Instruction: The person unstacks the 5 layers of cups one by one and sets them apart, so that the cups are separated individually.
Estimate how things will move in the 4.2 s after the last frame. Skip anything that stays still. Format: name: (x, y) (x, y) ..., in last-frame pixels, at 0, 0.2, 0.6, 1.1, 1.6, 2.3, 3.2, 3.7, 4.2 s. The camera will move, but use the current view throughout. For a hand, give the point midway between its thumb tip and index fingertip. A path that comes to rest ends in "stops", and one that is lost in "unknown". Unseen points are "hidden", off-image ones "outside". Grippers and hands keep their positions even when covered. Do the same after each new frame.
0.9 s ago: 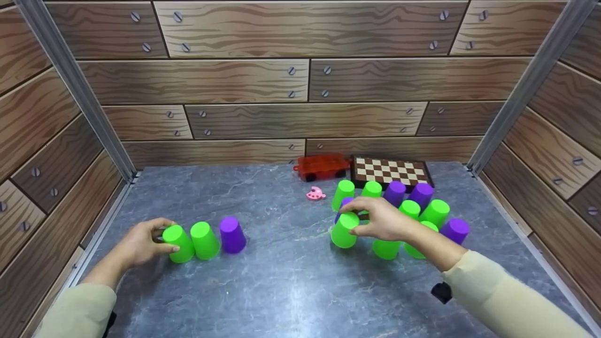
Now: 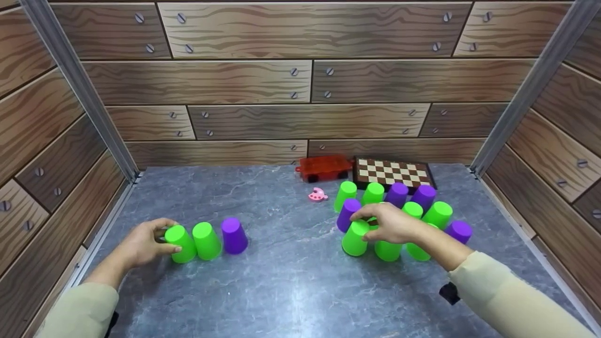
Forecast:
purple plastic cup: (234, 236) (234, 236) (234, 236) (234, 236) (234, 236) (233, 236) (297, 203) (316, 200) (317, 202)
right hand: (363, 232) (363, 232) (363, 232) (342, 215) (274, 210) (238, 230) (302, 198) (322, 195) (323, 197)

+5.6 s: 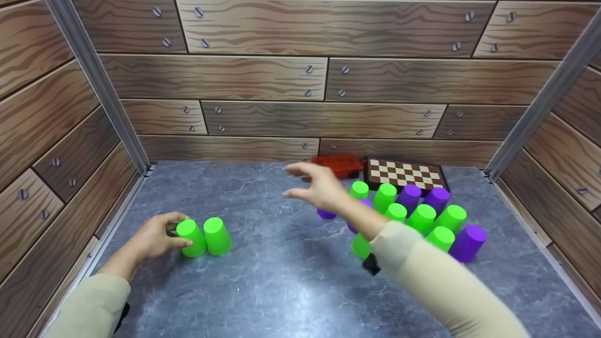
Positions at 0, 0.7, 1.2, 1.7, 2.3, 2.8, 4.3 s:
green plastic cup: (217, 236) (217, 236) (221, 234) (263, 227) (315, 233) (324, 241) (327, 244)
green plastic cup: (191, 238) (191, 238) (191, 238) (191, 238) (191, 238) (191, 238) (295, 216)
left hand: (206, 236) (206, 237) (205, 236) (205, 236) (205, 237) (205, 238) (306, 214)
right hand: (294, 187) (233, 225) (229, 229) (271, 225) (321, 231) (332, 238) (334, 240)

